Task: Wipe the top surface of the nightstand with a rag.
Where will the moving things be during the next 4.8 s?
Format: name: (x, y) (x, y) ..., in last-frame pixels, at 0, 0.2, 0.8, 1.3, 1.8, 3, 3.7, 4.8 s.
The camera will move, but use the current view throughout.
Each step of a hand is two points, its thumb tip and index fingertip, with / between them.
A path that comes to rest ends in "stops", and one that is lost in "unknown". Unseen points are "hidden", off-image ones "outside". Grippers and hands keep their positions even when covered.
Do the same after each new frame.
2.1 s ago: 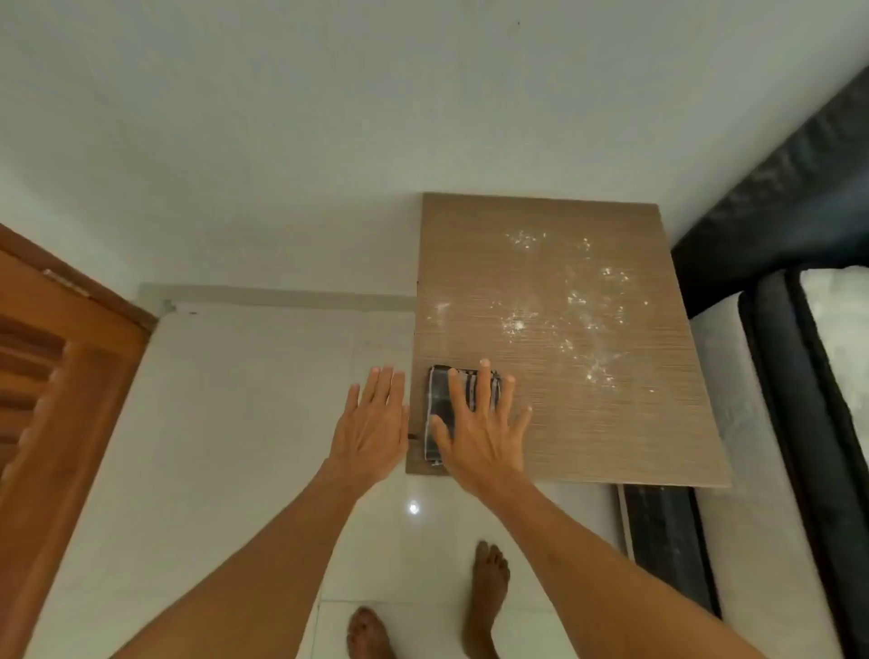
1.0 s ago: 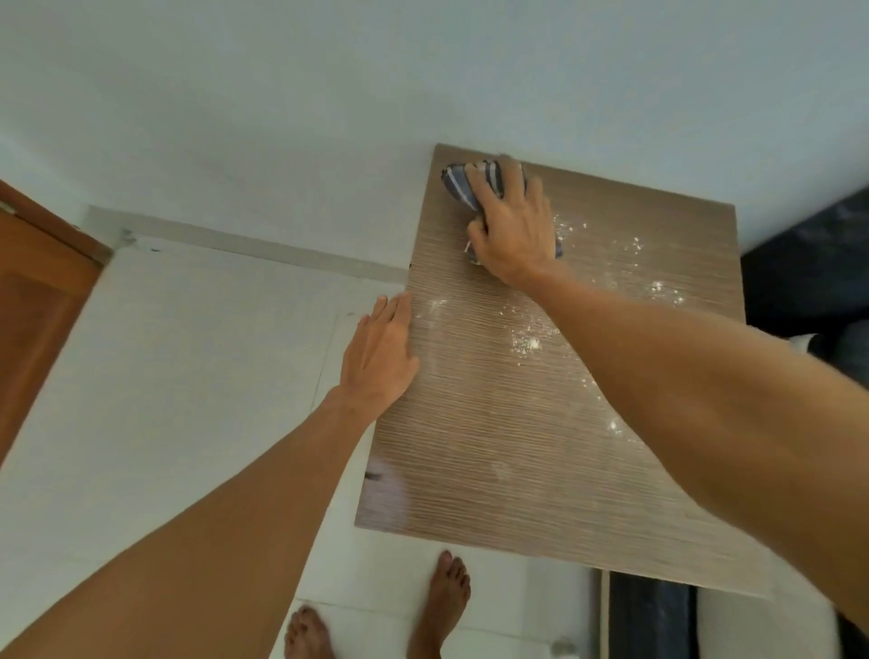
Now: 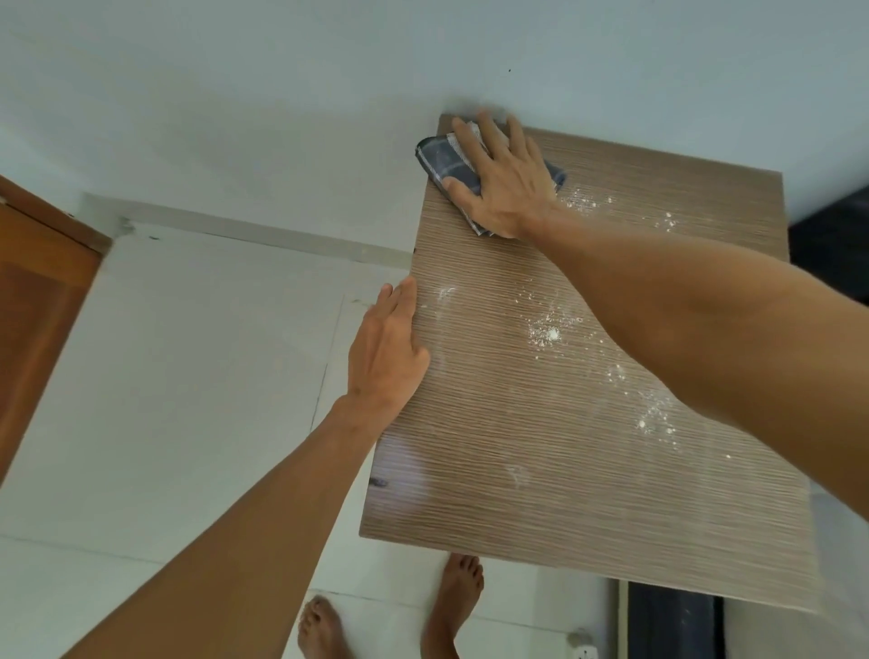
dark plaid rag: (478, 173) (478, 172) (460, 228) (448, 373) (415, 494) (571, 168) (552, 253) (501, 579)
left hand: (398, 330)/(405, 269) (400, 330)/(407, 270) (401, 300)/(419, 279) (389, 288)/(406, 301) (412, 325)/(436, 316) (498, 279)/(492, 238) (492, 276)/(480, 233) (489, 393)/(493, 339)
right hand: (448, 179)/(462, 124) (449, 178)/(456, 130) (434, 237)/(436, 189) (414, 395)/(408, 338) (396, 536)/(371, 482) (556, 169)/(547, 131) (535, 259)/(550, 207) (517, 601)/(466, 551)

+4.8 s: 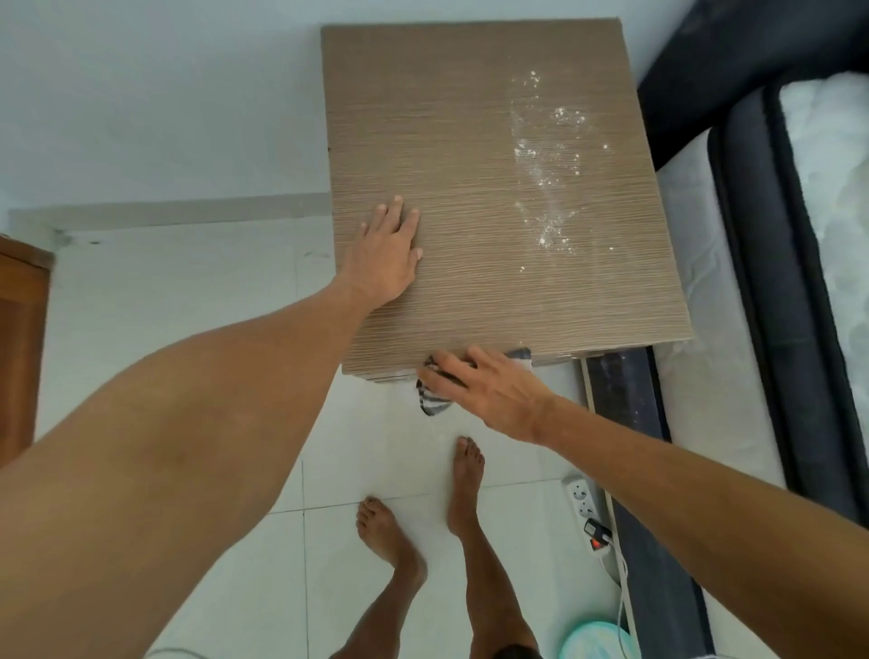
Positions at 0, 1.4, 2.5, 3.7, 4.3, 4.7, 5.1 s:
dark plaid rag: (459, 378) (511, 73) (474, 370) (575, 54) (569, 109) (561, 217) (538, 335)
left hand: (417, 245)/(411, 205) (491, 164)/(470, 123) (453, 232)/(451, 189) (541, 149)/(528, 102) (533, 152)/(525, 108) (519, 181)/(512, 136) (518, 211)/(513, 168)
right hand: (477, 393)/(426, 361) (488, 86)/(499, 38) (498, 395)/(442, 366) (567, 72)/(564, 23) (550, 118)/(542, 80) (547, 238)/(534, 199) (536, 369)/(506, 321)

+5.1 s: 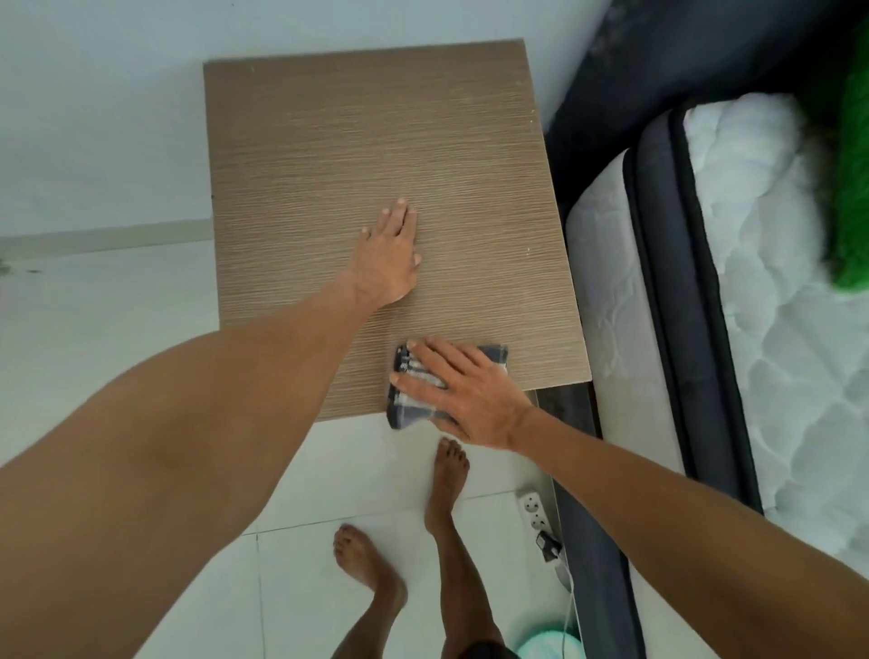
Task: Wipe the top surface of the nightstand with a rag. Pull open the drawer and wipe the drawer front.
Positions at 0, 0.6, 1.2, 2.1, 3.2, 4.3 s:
dark plaid rag: (434, 382) (490, 334) (531, 83) (527, 210) (441, 458) (340, 466)
left hand: (413, 254)/(407, 208) (437, 271)/(430, 219) (493, 195)/(478, 143) (474, 229)/(465, 178) (384, 451)/(397, 394) (274, 467)/(271, 423)
right hand: (435, 417)/(399, 370) (504, 367)/(453, 322) (533, 111)/(518, 55) (513, 219)/(511, 183) (449, 484)/(426, 435) (351, 491)/(342, 452)

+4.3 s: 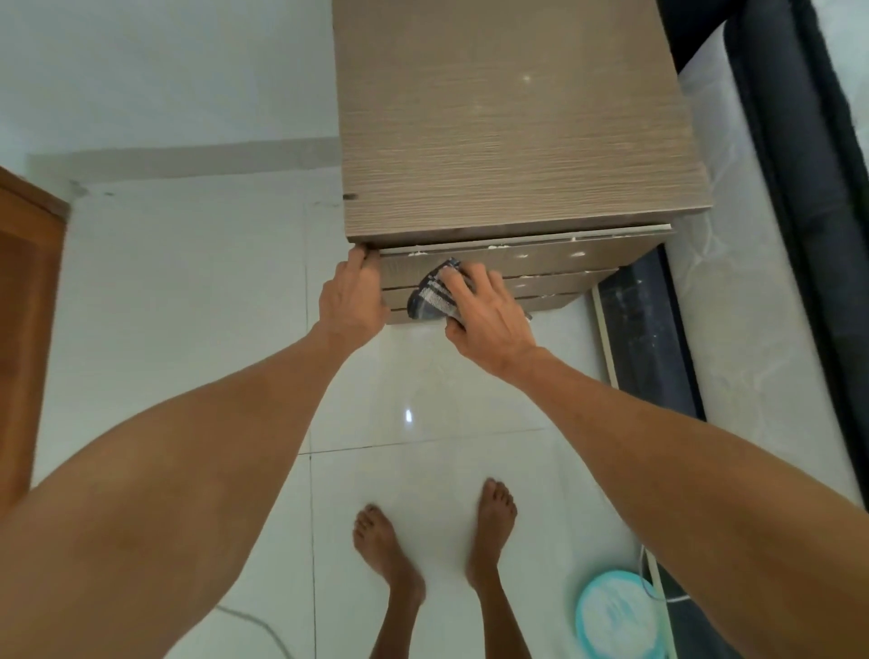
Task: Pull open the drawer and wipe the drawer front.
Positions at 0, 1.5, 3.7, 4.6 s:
dark plaid rag: (445, 295) (574, 259) hidden (559, 287)
wood-grain drawer: (519, 260) (519, 278) stops
left hand: (375, 297)/(374, 254) (489, 310)/(490, 254) (421, 286)/(443, 255) (379, 333)/(390, 267)
right hand: (455, 322)/(448, 279) (587, 283)/(579, 240) unknown

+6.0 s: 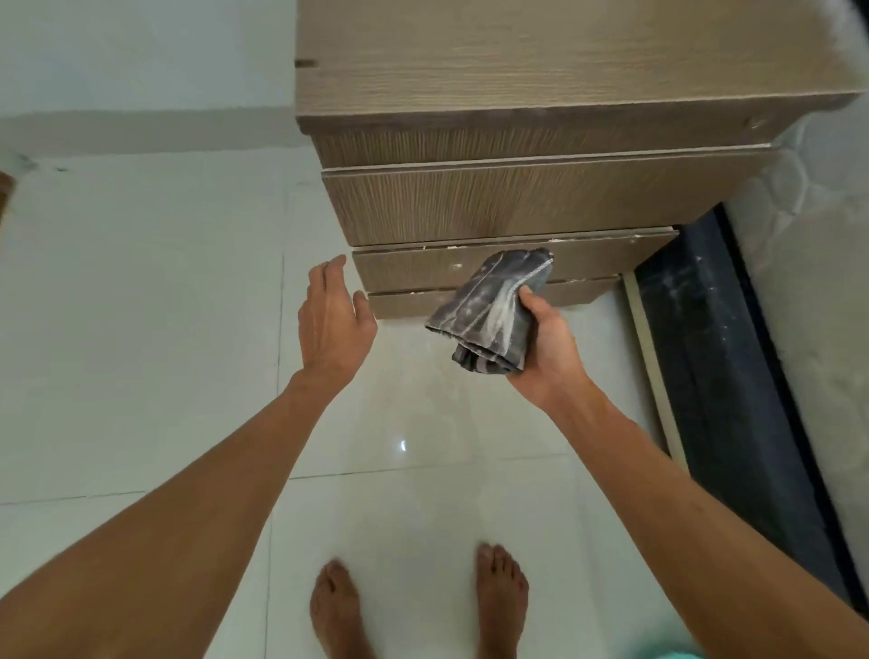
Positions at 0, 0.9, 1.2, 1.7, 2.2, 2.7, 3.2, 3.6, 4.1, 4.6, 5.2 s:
dark plaid rag: (492, 310) (517, 274) (403, 274) (424, 278) (558, 260) (678, 276) (632, 305) (557, 283) (418, 306) (397, 354) (453, 352)
wood-grain drawer: (513, 255) (496, 308) (502, 318) (517, 311) (501, 301) (509, 301) (510, 316) (499, 313) (500, 309) (503, 301) (504, 288)
left hand: (357, 293)/(340, 256) (365, 276)/(356, 261) (360, 288)/(356, 271) (371, 299)/(376, 265) (429, 289)/(440, 256) (429, 290)/(440, 257) (365, 292)/(366, 266) (358, 298)/(367, 266) (352, 293)/(363, 261) (362, 285)/(360, 259) (362, 273)/(350, 251)
right hand: (519, 288)/(488, 293) (505, 278)/(523, 244) (408, 302)/(414, 257) (427, 309)/(427, 264) (552, 283)/(562, 251) (669, 281)/(691, 264) (658, 299)/(654, 289) (580, 285)/(585, 269) (419, 297)/(435, 297) (400, 336)/(401, 320) (485, 337)/(458, 331)

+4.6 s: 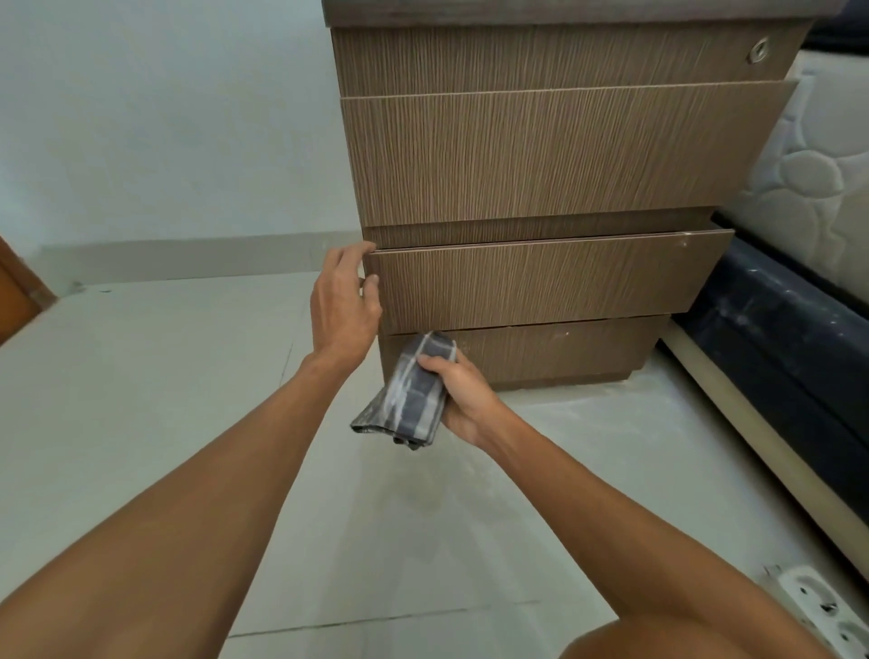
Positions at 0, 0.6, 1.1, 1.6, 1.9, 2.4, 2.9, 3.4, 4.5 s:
dark plaid rag: (410, 394) (484, 394) (500, 394) (500, 403) (479, 390) (408, 346) (501, 340) (636, 326) (494, 361)
left hand: (372, 274)/(372, 244) (373, 268)/(362, 242) (363, 304)/(354, 297) (384, 364)/(384, 332) (380, 361)/(380, 332) (382, 362)/(386, 344) (442, 368)/(450, 334) (446, 370)/(453, 340) (420, 349)/(452, 330)
right hand: (415, 363)/(417, 351) (523, 368)/(487, 367) (532, 357)/(489, 367) (528, 360)/(481, 372) (470, 363)/(467, 361) (424, 374)/(423, 350) (512, 379)/(517, 342) (651, 357)/(650, 326) (509, 362)/(491, 354)

